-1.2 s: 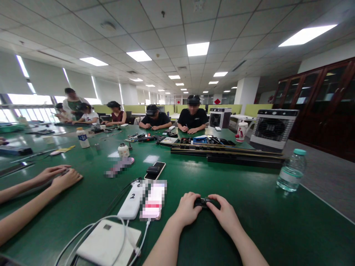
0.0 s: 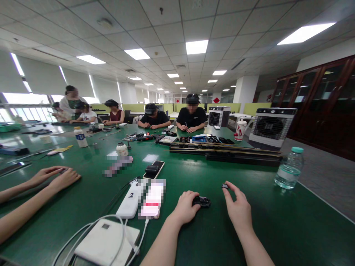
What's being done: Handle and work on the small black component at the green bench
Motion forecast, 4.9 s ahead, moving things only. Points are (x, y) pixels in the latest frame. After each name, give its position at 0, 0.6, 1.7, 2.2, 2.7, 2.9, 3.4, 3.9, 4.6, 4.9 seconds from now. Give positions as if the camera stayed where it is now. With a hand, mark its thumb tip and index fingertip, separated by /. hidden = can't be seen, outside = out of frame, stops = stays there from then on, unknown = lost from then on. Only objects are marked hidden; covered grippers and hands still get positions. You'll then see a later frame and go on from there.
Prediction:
small black and silver part: (225, 186) (211, 195) (203, 201) stops
right hand: (225, 188)/(225, 183) (212, 197)/(210, 192) (206, 207)/(203, 200) (208, 206)/(205, 198) (208, 204)/(205, 198) (208, 204)/(205, 197) (208, 204)/(205, 198) stops

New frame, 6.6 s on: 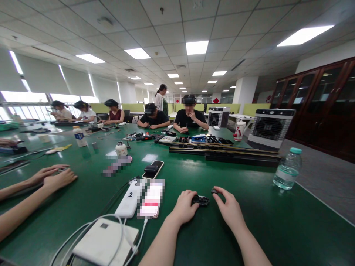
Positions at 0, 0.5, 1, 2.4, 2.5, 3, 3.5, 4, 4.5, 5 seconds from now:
small black and silver part: (214, 191) (203, 199) stops
right hand: (215, 194)/(213, 188) (205, 201)/(202, 197) (205, 205)/(201, 200) (207, 205)/(204, 198) (207, 205)/(204, 198) (207, 205)/(204, 198) (207, 205)/(204, 198) (207, 205)/(203, 198) (205, 205)/(202, 200) (206, 202)/(203, 198)

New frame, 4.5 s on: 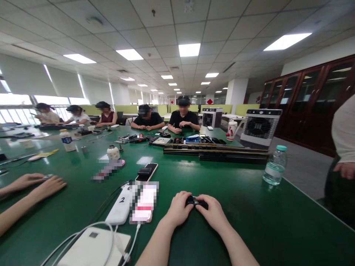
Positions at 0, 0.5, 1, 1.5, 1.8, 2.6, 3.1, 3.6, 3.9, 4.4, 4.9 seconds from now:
small black and silver part: (196, 201) (197, 199) (206, 192) (215, 188) (214, 189) (197, 198) (196, 200) stops
right hand: (198, 206)/(195, 200) (199, 203)/(196, 199) (207, 194)/(206, 190) (215, 190)/(214, 184) (215, 190)/(213, 185) (199, 201)/(196, 197) (197, 203)/(195, 199) (198, 207)/(195, 199) stops

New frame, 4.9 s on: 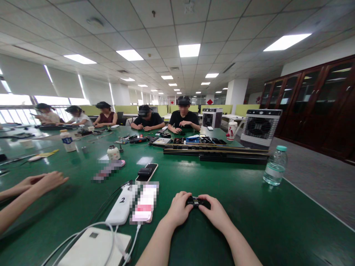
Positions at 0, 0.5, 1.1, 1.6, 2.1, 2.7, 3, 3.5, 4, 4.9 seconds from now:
small black and silver part: (196, 201) (196, 201) (196, 201) (200, 196) (212, 190) (213, 190) (202, 198) (196, 202) stops
right hand: (201, 206)/(197, 198) (197, 206)/(195, 201) (198, 205)/(196, 201) (203, 199)/(200, 195) (212, 193)/(212, 187) (213, 192)/(212, 186) (204, 200)/(201, 195) (198, 205)/(195, 200) (200, 206)/(197, 197) (201, 204)/(197, 198)

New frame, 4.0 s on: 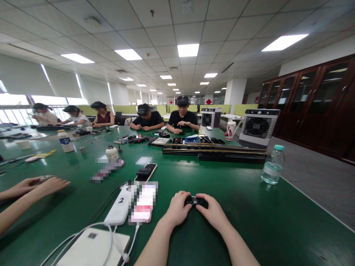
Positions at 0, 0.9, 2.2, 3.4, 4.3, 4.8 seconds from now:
small black and silver part: (195, 200) (195, 200) (194, 199) (208, 190) (201, 196) (195, 198)
right hand: (199, 206)/(196, 196) (200, 204)/(196, 197) (197, 202)/(195, 197) (208, 193)/(207, 188) (202, 199)/(199, 193) (198, 200)/(195, 196)

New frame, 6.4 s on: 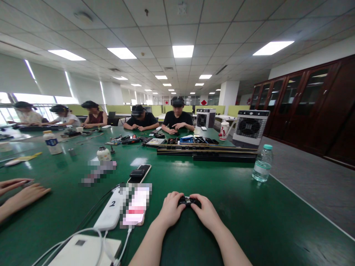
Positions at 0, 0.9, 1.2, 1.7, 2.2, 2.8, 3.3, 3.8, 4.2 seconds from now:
small black and silver part: (188, 201) (188, 201) (188, 200) (188, 200) (188, 201) (187, 201) (187, 201) (189, 199) (198, 190)
right hand: (193, 204)/(189, 198) (193, 204)/(190, 197) (193, 204)/(189, 198) (191, 206)/(188, 199) (190, 205)/(188, 200) (190, 205)/(188, 201) (190, 205)/(188, 201) (191, 201)/(189, 198) (199, 193)/(198, 189)

